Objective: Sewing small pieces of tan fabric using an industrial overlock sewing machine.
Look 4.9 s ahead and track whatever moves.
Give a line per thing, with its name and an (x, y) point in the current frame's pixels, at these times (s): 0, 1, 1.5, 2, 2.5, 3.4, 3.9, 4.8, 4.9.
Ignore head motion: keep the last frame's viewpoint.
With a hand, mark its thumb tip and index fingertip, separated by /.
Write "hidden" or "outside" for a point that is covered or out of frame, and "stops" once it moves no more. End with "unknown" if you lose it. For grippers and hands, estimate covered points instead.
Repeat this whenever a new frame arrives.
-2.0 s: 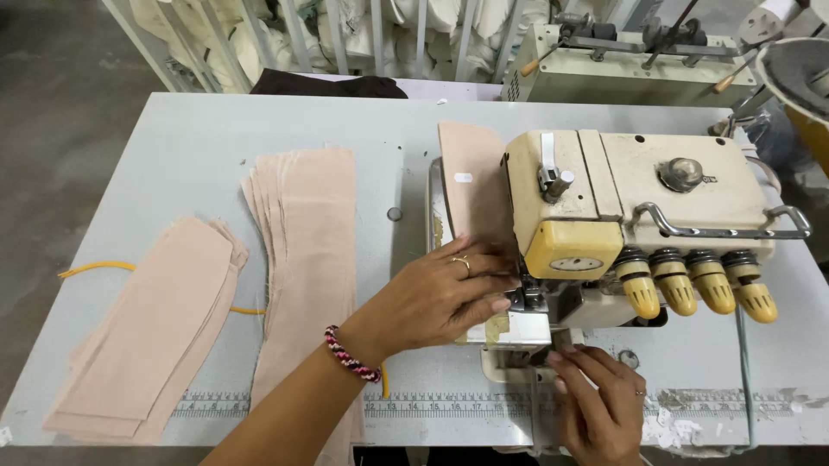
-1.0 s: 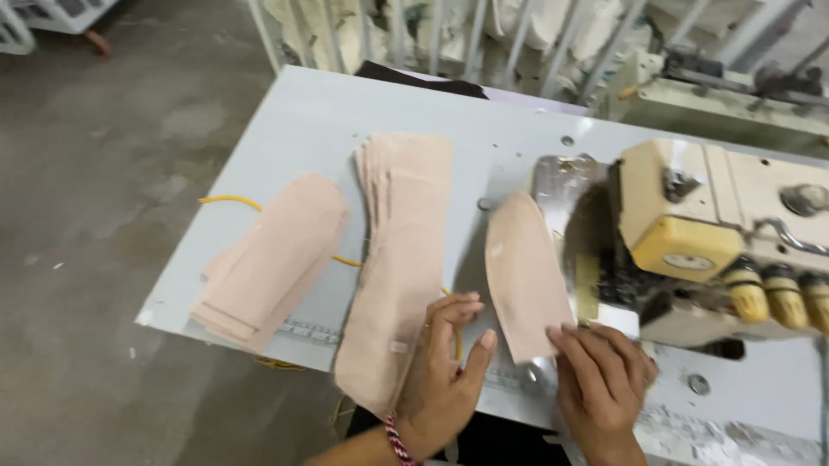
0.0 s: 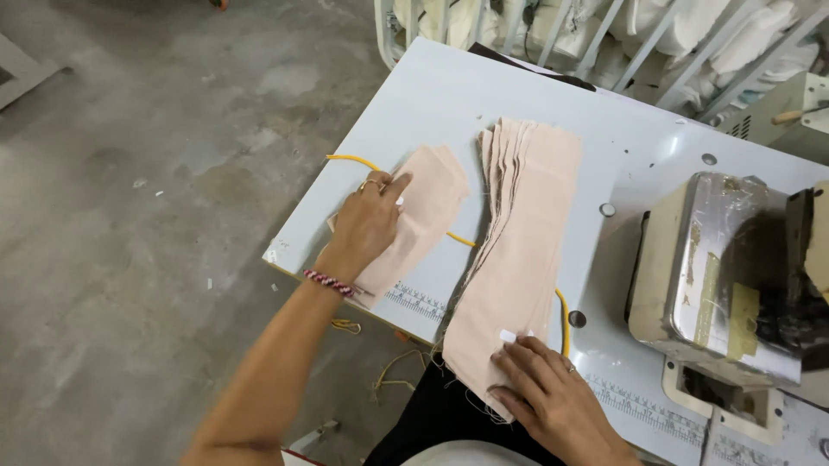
tan fabric piece with sticker and loose thread: (519, 265) (710, 370) (690, 404) (686, 455) outside outside outside (703, 447) (704, 446)
left hand: (397, 205)/(406, 177) (532, 266)/(569, 271) (553, 249)/(558, 233) (728, 435)/(758, 405) outside/(791, 447) outside outside outside/(797, 432) (805, 463)/(797, 427)
right hand: (494, 398)/(495, 356) (765, 432)/(707, 409) outside/(805, 437) outside/(800, 411) outside/(747, 459) outside outside (827, 465)/outside outside

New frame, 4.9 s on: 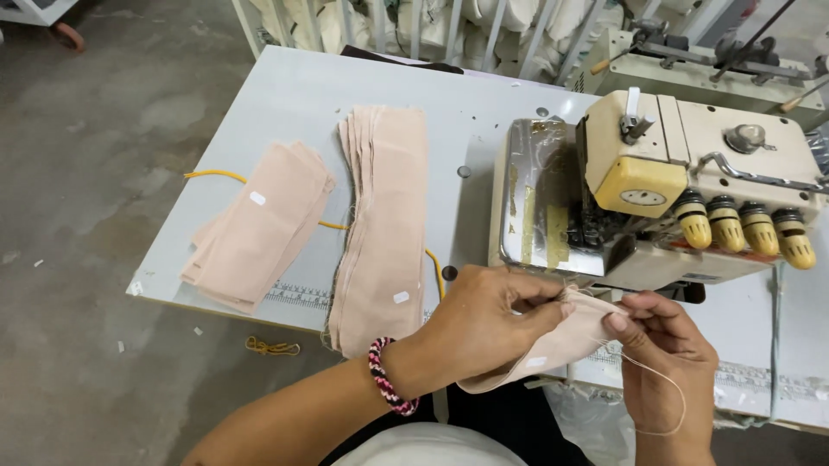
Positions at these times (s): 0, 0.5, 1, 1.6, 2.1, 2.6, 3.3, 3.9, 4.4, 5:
tan fabric piece with sticker and loose thread: (554, 340) (577, 382) (561, 305) (561, 287) (567, 274) (547, 261) (540, 254) (542, 255) (543, 249) (550, 242)
left hand: (560, 312)/(562, 289) (546, 344)/(564, 320) (537, 245)/(539, 238) (548, 252)/(550, 232) (556, 239)/(558, 217) (547, 220)/(555, 207) (548, 214)/(557, 202) (546, 214)/(558, 203) (547, 207)/(558, 194) (489, 250)/(483, 236)
right hand: (622, 320)/(634, 301) (631, 395)/(647, 383) (596, 268)/(601, 257) (595, 273)/(598, 254) (601, 263)/(606, 250) (587, 269)/(603, 249) (583, 273)/(603, 253) (580, 285)/(594, 261) (582, 281)/(596, 255) (588, 305)/(613, 291)

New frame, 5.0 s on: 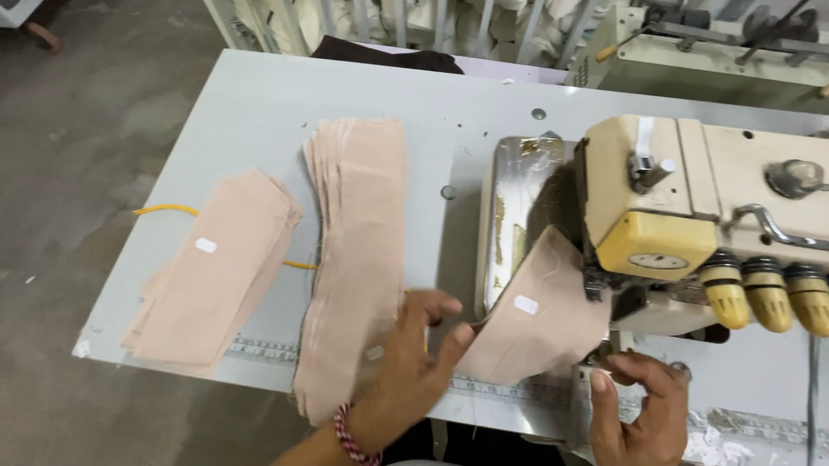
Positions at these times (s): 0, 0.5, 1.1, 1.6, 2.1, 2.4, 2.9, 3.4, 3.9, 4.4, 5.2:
tan fabric piece with sticker and loose thread: (541, 315) (535, 345) (531, 346) (524, 355) (538, 361) (538, 358) (541, 369) (546, 368) (544, 363) (545, 363) (552, 361)
left hand: (466, 325)/(459, 302) (479, 395)/(471, 361) (468, 406)/(463, 343) (470, 417)/(487, 369) (474, 406)/(484, 359) (467, 396)/(480, 357) (478, 433)/(481, 361) (505, 395)/(520, 351) (557, 362)/(584, 328) (553, 361)/(584, 327) (545, 366)/(576, 332)
right hand: (593, 374)/(623, 360) (575, 403)/(578, 384) (579, 404)/(584, 384) (495, 443)/(492, 447) (560, 459)/(582, 408) outside/(516, 454) outside outside/(496, 457) outside/(504, 460) (502, 461)/(510, 462) outside

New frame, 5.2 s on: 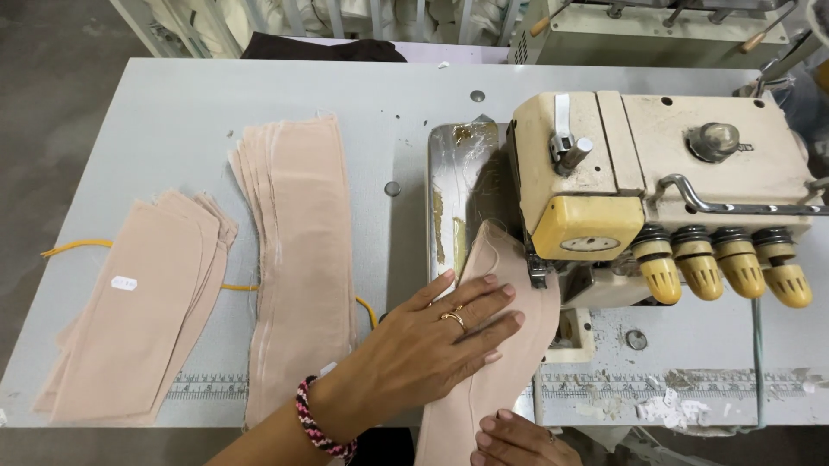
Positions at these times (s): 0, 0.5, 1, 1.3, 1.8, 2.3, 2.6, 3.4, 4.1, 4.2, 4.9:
tan fabric piece with sticker and loose thread: (499, 347) (496, 346) (500, 334) (501, 325) (505, 324) (499, 297) (498, 283) (488, 248) (491, 227) (491, 225) (488, 218)
left hand: (490, 355)/(516, 316) (483, 363)/(519, 322) (504, 344)/(519, 291) (492, 347)/(519, 316) (506, 346)/(525, 311) (505, 321)/(516, 278) (506, 303)/(514, 258) (505, 263)/(509, 222) (473, 338)/(509, 310) (471, 339)/(506, 311) (470, 345)/(506, 313)
right hand: (474, 461)/(476, 454) (473, 456)/(480, 447) (495, 443)/(500, 432) (506, 439)/(507, 427) (521, 437)/(523, 424) (521, 392)/(518, 389) (538, 378)/(525, 369) (542, 329)/(531, 323) (544, 339)/(531, 317) (541, 342)/(529, 321) (533, 342)/(525, 319)

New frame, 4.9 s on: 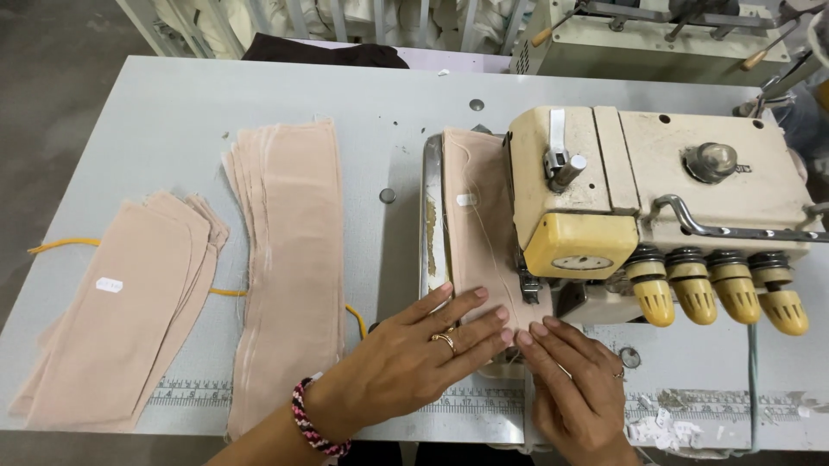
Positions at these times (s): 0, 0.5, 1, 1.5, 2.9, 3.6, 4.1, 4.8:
tan fabric piece with sticker and loose thread: (490, 233) (485, 216) (484, 201) (471, 182) (155, 297) (44, 314) outside outside
left hand: (467, 363)/(505, 332) (487, 348)/(507, 305) (483, 320)/(506, 284) (484, 276)/(484, 260) (124, 304)/(87, 221) outside outside outside
right hand: (532, 360)/(524, 338) (530, 343)/(523, 324) (548, 381)/(540, 361) (549, 388)/(543, 377) (371, 463)/(365, 435) (323, 432)/(302, 406) (339, 418)/(329, 400) (344, 416)/(335, 403)

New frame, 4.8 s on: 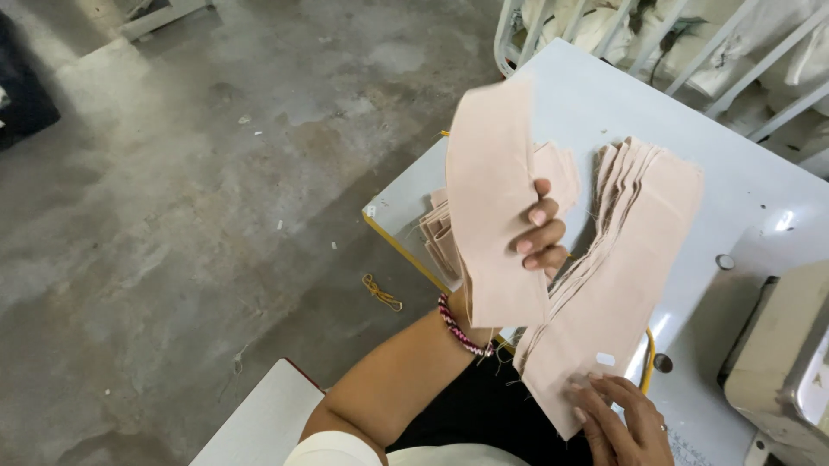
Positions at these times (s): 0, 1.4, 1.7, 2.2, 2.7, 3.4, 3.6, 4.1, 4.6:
tan fabric piece with sticker and loose thread: (496, 205) (516, 204) (520, 214) stops
long tan fabric strip with white sticker: (619, 287) (619, 287) (619, 287) (628, 304) (667, 383) (707, 354) (741, 408) (687, 424) outside
left hand: (469, 198)/(535, 184) (498, 178)/(504, 152) (537, 301)/(555, 290) (580, 424)/(579, 436) (678, 370)/(677, 336) (764, 353)/(762, 308) outside (804, 315)/(784, 286) outside
right hand: (580, 417)/(576, 400) (557, 441)/(570, 392) (579, 438)/(584, 400) (637, 435)/(626, 410) outside outside outside outside outside

